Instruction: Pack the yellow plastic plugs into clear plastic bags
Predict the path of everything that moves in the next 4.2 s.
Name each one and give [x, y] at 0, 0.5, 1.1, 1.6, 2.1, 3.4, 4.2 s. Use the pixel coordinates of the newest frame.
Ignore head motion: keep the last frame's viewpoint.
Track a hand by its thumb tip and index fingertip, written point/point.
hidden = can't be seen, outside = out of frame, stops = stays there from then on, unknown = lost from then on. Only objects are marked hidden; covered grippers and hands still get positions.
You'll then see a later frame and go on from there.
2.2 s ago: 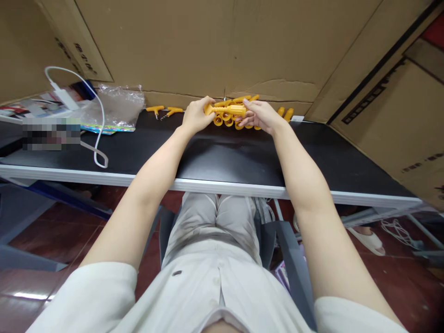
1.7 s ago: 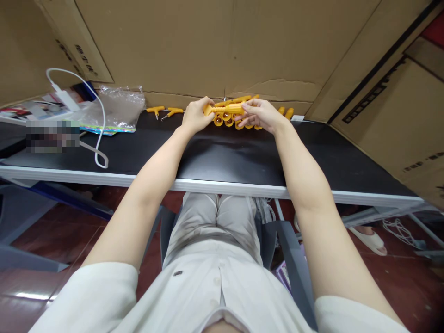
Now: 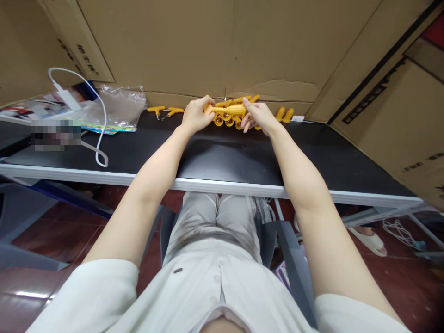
left hand: [210, 114]/[214, 107] [210, 112]/[213, 105] [211, 112]/[215, 104] [213, 113]/[213, 105] [216, 113]/[213, 105] [222, 114]/[214, 108] [224, 116]/[213, 107]
right hand: [242, 89]/[239, 112] [235, 101]/[240, 106] [244, 87]/[235, 114] [235, 105]/[239, 104] [240, 89]/[238, 110] [238, 90]/[236, 108] [235, 101]/[238, 104]

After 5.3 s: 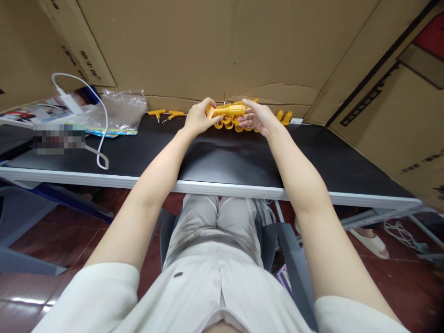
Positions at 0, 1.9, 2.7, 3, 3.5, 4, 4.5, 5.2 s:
right hand: [239, 93]/[238, 107] [216, 110]/[214, 101] [280, 121]/[279, 108] [277, 122]/[278, 107] [278, 120]/[282, 113] [283, 121]/[287, 113] [279, 126]/[284, 121] [277, 128]/[284, 124]

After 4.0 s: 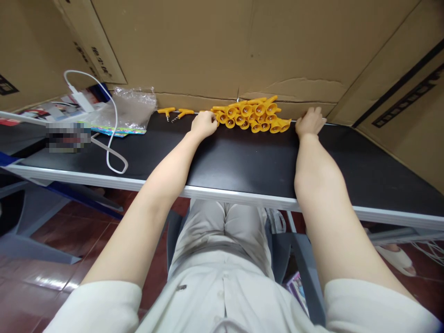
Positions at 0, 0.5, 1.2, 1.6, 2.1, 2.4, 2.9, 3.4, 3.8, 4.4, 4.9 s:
yellow T-handle with metal spiral: [185, 112] [185, 112] [185, 112] [184, 116] [199, 129] [199, 130] [209, 110] [217, 116] stops
yellow plastic sleeve: [300, 119] [307, 118] [307, 120] [305, 123] [304, 124] [304, 124] [303, 101] [261, 118] [258, 120] [252, 118] [248, 116]
left hand: [213, 122]/[215, 124] [214, 123]/[216, 124] [189, 126]/[178, 120] [197, 125]/[193, 121] [204, 129]/[201, 121] [203, 135]/[200, 123] [208, 117]/[211, 108] [216, 123]/[220, 114] [217, 123]/[221, 114] stops
right hand: [303, 121]/[307, 112] [297, 127]/[303, 122] [295, 129]/[304, 124] [294, 135]/[302, 127] [294, 135]/[302, 127] [295, 135]/[301, 126] [296, 108]/[301, 98] [253, 127]/[254, 117] [250, 130]/[252, 118] [243, 127]/[248, 112] [244, 124]/[251, 113]

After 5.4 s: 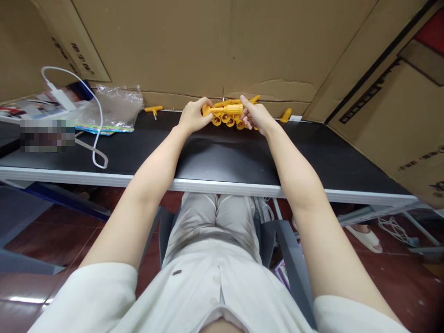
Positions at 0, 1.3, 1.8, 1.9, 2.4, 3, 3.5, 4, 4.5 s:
yellow T-handle with metal spiral: [207, 111] [206, 109] [207, 110] [207, 110] [208, 110] [208, 110] [208, 110] [236, 82] [236, 71]
yellow plastic sleeve: [233, 109] [230, 109] [231, 109] [231, 109] [231, 109] [231, 109] [231, 109] [259, 82] [244, 81]
left hand: [212, 114]/[211, 109] [217, 114]/[211, 108] [217, 115]/[211, 108] [217, 115]/[211, 108] [217, 115]/[213, 106] [216, 116]/[212, 108] [215, 117]/[212, 108] [206, 111]/[203, 88] [192, 110]/[187, 90]
right hand: [240, 90]/[236, 116] [230, 108]/[237, 107] [231, 98]/[235, 111] [232, 96]/[235, 111] [236, 96]/[234, 113] [230, 104]/[236, 109] [231, 102]/[236, 108] [246, 70]/[248, 73] [238, 91]/[235, 71]

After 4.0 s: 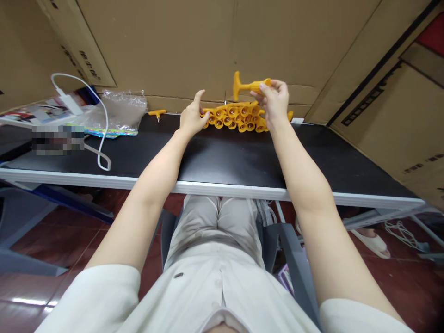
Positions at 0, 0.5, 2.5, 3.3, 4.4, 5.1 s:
yellow T-handle with metal spiral: [238, 86] [237, 75] [236, 102] stops
yellow plastic sleeve: [260, 86] [245, 85] [242, 108] stops
yellow T-handle with metal spiral: [157, 113] [157, 113] [157, 113] [158, 112] hidden [177, 124]
left hand: [208, 114]/[206, 93] [194, 114]/[189, 94] [180, 129]/[173, 114] [178, 122]/[167, 111] unknown
right hand: [248, 75]/[250, 77] [240, 95]/[237, 75] unknown

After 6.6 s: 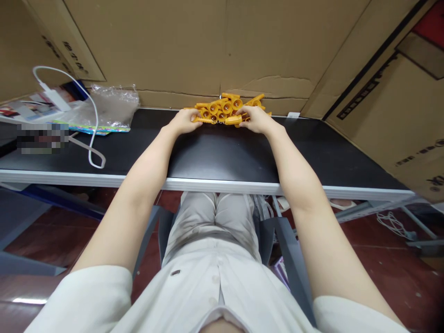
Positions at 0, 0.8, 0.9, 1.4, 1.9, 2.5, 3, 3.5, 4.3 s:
yellow T-handle with metal spiral: [198, 119] [203, 117] [203, 117] [205, 116] [204, 116] [204, 115] [204, 115] [208, 108] [215, 97]
yellow plastic sleeve: [234, 120] [226, 119] [226, 119] [227, 118] [227, 118] [226, 116] [226, 117] [224, 112] [222, 104]
left hand: [201, 124]/[201, 120] [206, 124]/[207, 114] [206, 123]/[206, 114] [208, 123]/[208, 113] [210, 123]/[208, 112] [210, 122]/[208, 113] [210, 122]/[209, 110] [201, 122]/[199, 103] [195, 121]/[192, 111]
right hand: [232, 128]/[232, 116] [225, 109]/[232, 118] [224, 113]/[231, 117] [228, 103]/[230, 120] [232, 99]/[227, 120] [225, 117]/[229, 115] [224, 116]/[229, 116] unknown

